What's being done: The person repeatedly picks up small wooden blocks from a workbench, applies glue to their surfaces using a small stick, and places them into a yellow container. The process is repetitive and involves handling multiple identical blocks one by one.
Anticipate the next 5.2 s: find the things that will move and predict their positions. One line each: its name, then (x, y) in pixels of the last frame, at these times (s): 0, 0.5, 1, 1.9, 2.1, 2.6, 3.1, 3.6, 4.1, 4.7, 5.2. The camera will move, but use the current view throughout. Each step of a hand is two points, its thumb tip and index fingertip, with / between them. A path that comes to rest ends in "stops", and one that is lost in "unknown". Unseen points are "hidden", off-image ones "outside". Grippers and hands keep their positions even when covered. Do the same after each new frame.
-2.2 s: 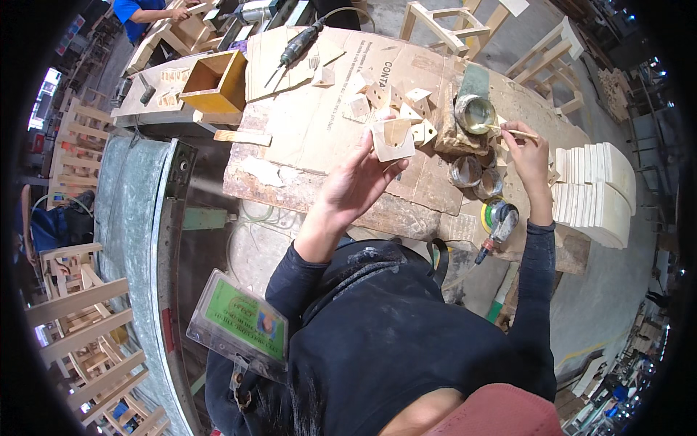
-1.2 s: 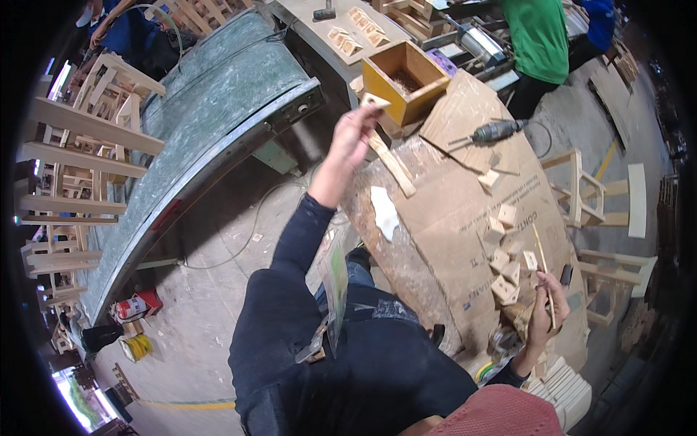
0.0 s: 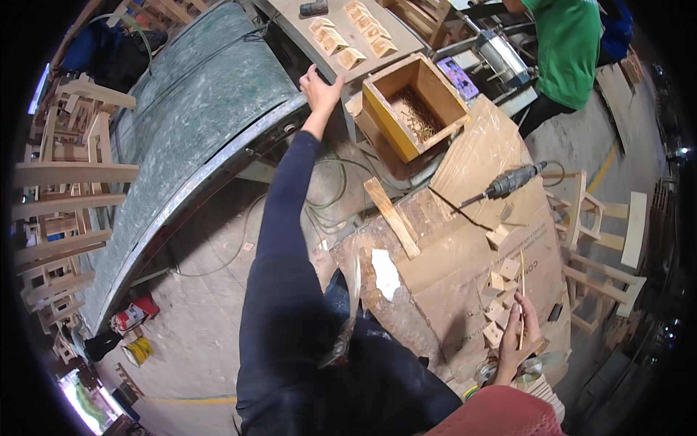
thin glue stick: (522, 300) (536, 362) (513, 431) outside outside (522, 435) outside outside outside outside outside
flat wooden stirring paddle: (392, 217) (394, 216) (459, 258) (506, 429) (516, 422) (527, 412) (529, 423) outside outside outside outside
glue pot with green handle: (548, 364) (548, 364) (548, 364) (548, 364) (548, 364) (537, 383) (546, 402) (555, 410) (558, 414) (557, 422) (557, 431)
left hand: (343, 77)/(314, 64) (401, 232)/(409, 222) (445, 278)/(455, 278) (525, 387)/(545, 391) (553, 335)/(559, 320) (571, 364)/(564, 362) (589, 383)/(576, 379) (598, 394)/(590, 386) (601, 401)/(595, 390) (601, 411)/(596, 397) (605, 419)/(596, 410)
right hand: (521, 307)/(521, 297) (526, 363)/(527, 345) (506, 421)/(514, 414) (498, 435)/(504, 426) (496, 432)/(504, 425) (508, 433)/(520, 427) outside/(526, 433) outside outside outside outside

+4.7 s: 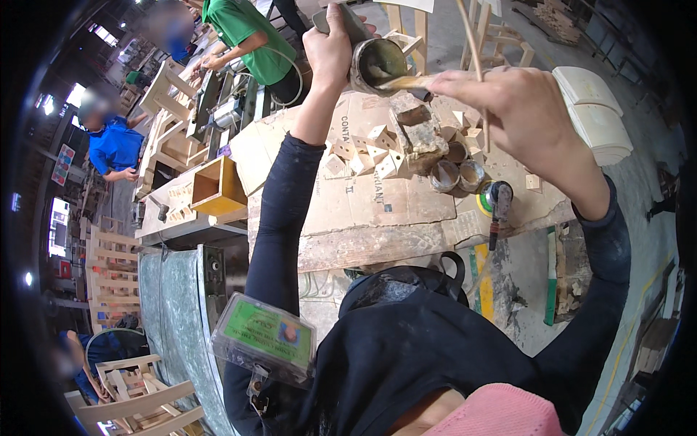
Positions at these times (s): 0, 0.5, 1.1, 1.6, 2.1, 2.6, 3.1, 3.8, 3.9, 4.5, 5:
thin glue stick: (479, 71) (482, 67) (494, 54) (514, 57) (505, 49) (519, 69) (511, 59) (514, 61) (505, 59) (516, 73) (498, 77)
flat wooden stirring paddle: (419, 83) (422, 74) (433, 56) (438, 66) (436, 47) (452, 73) (439, 41) (442, 40) (438, 38) (445, 70) (434, 60)
glue pot with green handle: (379, 64) (379, 55) (387, 47) (394, 48) (390, 38) (408, 47) (405, 36) (404, 43) (405, 41) (408, 45) (396, 37)
left hand: (337, 5)/(355, 21) outside/(357, 10) outside/(367, 2) outside/(376, 7) outside outside/(393, 2) outside outside outside outside (342, 0)/(369, 8)
right hand: (473, 94)/(440, 81) (476, 97)/(447, 85) (490, 89)/(457, 62) (499, 92)/(468, 66) (505, 77)/(466, 49) (496, 95)/(479, 75) (486, 73)/(465, 46) (496, 77)/(469, 54) (494, 67)/(464, 44) (501, 90)/(474, 68) (488, 112)/(456, 78)

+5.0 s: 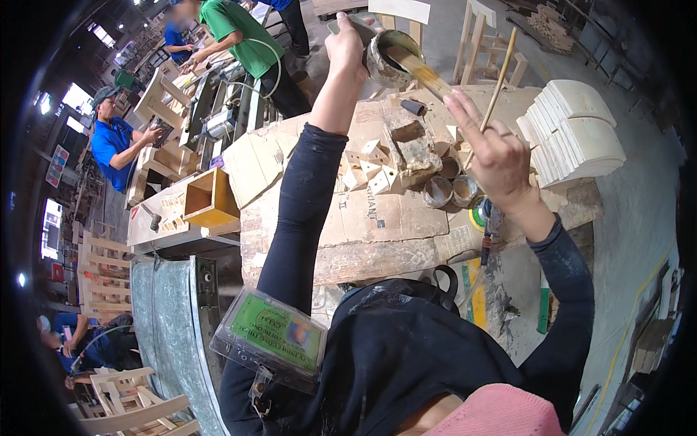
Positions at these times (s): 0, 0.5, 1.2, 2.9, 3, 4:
thin glue stick: (494, 98) (495, 125) (489, 188) hidden hidden hidden
flat wooden stirring paddle: (430, 80) (433, 99) hidden (583, 246) (585, 250) (596, 264)
glue pot with green handle: (393, 57) (393, 70) (351, 38) (414, 138) stops
left hand: (338, 15)/(365, 23) (347, 35)/(368, 40) (296, 28)/(321, 23) (421, 241)/(414, 251) (420, 242)/(414, 252) (434, 256)/(447, 253)
right hand: (483, 133)/(452, 99) (483, 159)/(457, 124) (496, 170)/(484, 149) (579, 255)/(585, 250) (580, 256)/(586, 250) (586, 277)/(593, 273)

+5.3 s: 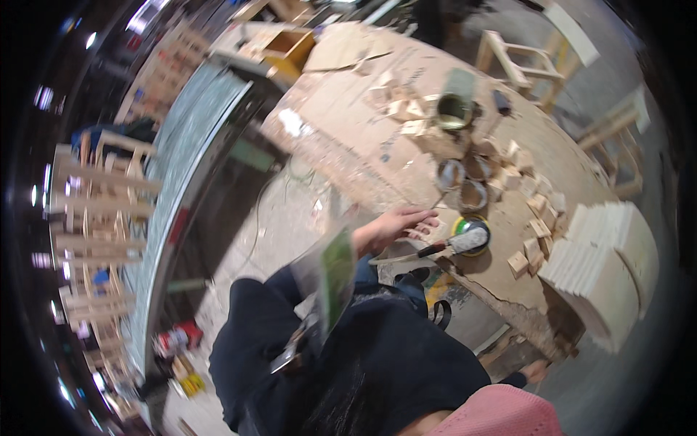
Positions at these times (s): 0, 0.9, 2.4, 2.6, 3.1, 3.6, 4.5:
left hand: (425, 211)/(435, 213) (306, 129)/(302, 133) (300, 125)/(301, 131) (302, 124)/(299, 126) (302, 126)/(300, 127) (303, 127)/(300, 130) (292, 124)/(280, 124)
right hand: (551, 349)/(555, 346) (485, 344)/(488, 345) (478, 284)/(485, 287) (479, 273)/(487, 275) (478, 261)/(486, 262) (476, 260)/(485, 260) (476, 268)/(487, 268)

